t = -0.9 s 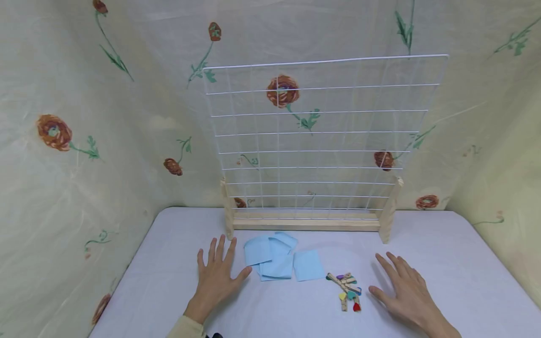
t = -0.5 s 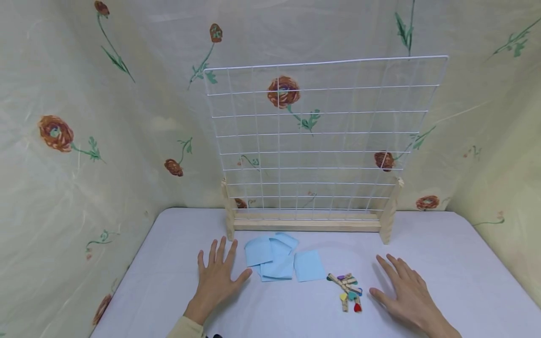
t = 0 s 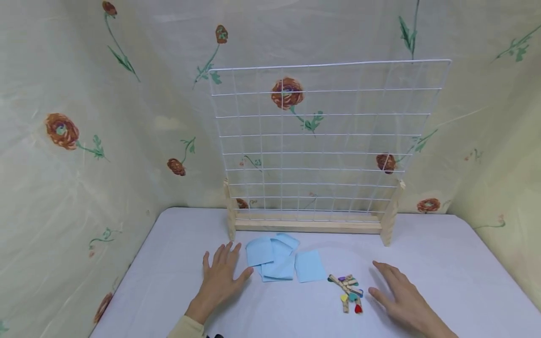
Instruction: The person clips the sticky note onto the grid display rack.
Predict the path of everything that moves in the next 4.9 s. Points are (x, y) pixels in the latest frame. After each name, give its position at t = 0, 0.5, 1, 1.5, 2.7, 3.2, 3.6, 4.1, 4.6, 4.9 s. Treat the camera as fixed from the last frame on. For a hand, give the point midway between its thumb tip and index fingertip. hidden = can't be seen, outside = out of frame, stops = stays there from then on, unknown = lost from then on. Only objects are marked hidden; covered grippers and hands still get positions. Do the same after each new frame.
light blue sticky note: (260, 252) (260, 252) (260, 252) (260, 252) (259, 249) (261, 249) (262, 247) (263, 243) (261, 240) (260, 240)
left hand: (258, 250) (257, 247) (258, 244) (261, 239) (263, 242) (263, 240) (262, 238) stops
right hand: (373, 267) (372, 269) (367, 273) (362, 278) (357, 287) (356, 289) (357, 292) (357, 296) stops

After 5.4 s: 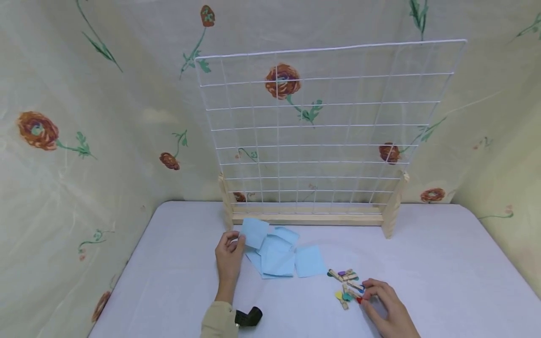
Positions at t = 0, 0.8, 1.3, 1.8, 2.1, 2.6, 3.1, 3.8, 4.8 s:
light blue sticky note: (254, 233) (261, 228) (258, 211) (254, 202) (252, 195) (252, 185) (252, 177) (250, 170) (249, 156)
wooden clip with red heart: (357, 298) (359, 295) (361, 290) (359, 287) (355, 285) (352, 272) (350, 259) (339, 254) (333, 235)
left hand: (255, 230) (260, 223) (259, 211) (256, 202) (255, 197) (255, 187) (254, 181) (252, 174) (251, 161)
right hand: (365, 290) (367, 283) (366, 276) (362, 272) (359, 270) (353, 259) (350, 252) (348, 244) (339, 228)

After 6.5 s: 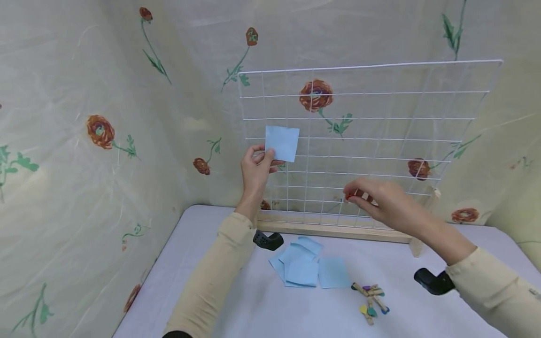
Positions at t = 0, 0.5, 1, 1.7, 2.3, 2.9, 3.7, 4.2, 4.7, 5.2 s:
light blue sticky note: (281, 144) (284, 138) (285, 135) (286, 126) (287, 122) (288, 117) stops
wooden clip with red heart: (347, 197) (343, 176) (333, 169) (326, 145) (321, 125) (317, 108) (311, 101) (306, 93) (302, 94) (298, 95)
left hand: (281, 150) (283, 146) (284, 143) (285, 135) (286, 132) (287, 128) stops
right hand: (353, 197) (348, 177) (340, 168) (334, 146) (330, 129) (327, 113) (322, 98) (315, 93) (310, 95) (306, 98)

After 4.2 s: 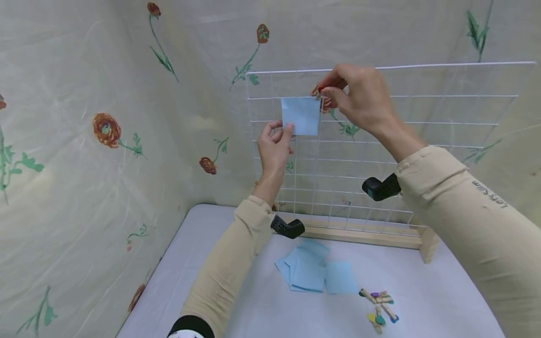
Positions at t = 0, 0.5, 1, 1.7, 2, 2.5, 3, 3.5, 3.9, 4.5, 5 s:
wooden clip with red heart: (319, 93) (315, 94) (310, 95) (307, 97) (307, 96) (308, 93) stops
left hand: (298, 127) (298, 126) (299, 127) (299, 127) (299, 127) (299, 128) (298, 129) (299, 130) (299, 132) (300, 137) (302, 148)
right hand: (328, 94) (323, 96) (319, 98) (316, 98) (316, 96) (317, 95) (323, 96) (339, 113) (339, 122) (347, 145) (352, 164)

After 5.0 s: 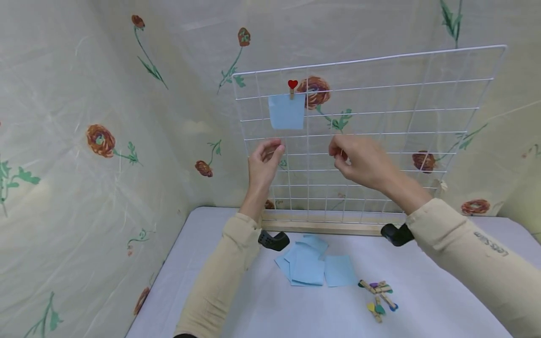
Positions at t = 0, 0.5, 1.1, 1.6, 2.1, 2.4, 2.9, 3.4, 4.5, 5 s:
left hand: (291, 146) (296, 165) (296, 194) (295, 213) (295, 228) (296, 238) (304, 247) (305, 250) (309, 255) (306, 255)
right hand: (339, 158) (342, 182) (345, 217) (350, 241) (355, 261) (365, 269) (387, 279) (395, 279) (403, 282) (403, 282)

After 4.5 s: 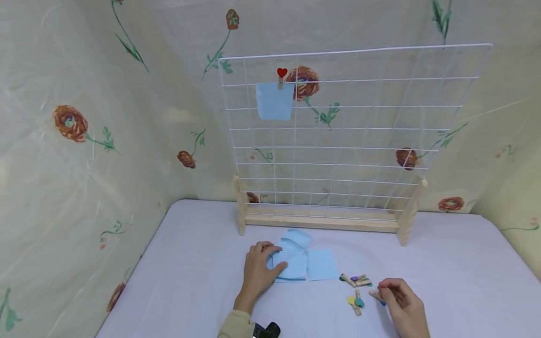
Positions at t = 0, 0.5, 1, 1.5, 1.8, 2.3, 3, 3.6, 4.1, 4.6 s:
light blue sticky note: (291, 265) (289, 264) (286, 260) (286, 258) (287, 255) (281, 251) (278, 248) (276, 238) (282, 220) (288, 210)
left hand: (293, 250) (291, 250) (285, 246) (284, 245) (282, 244) (278, 241) (274, 239) (275, 229) (283, 212) (289, 206)
right hand: (383, 275) (384, 275) (383, 275) (383, 275) (382, 275) (382, 275) (382, 275) (380, 280) (377, 281) (376, 286)

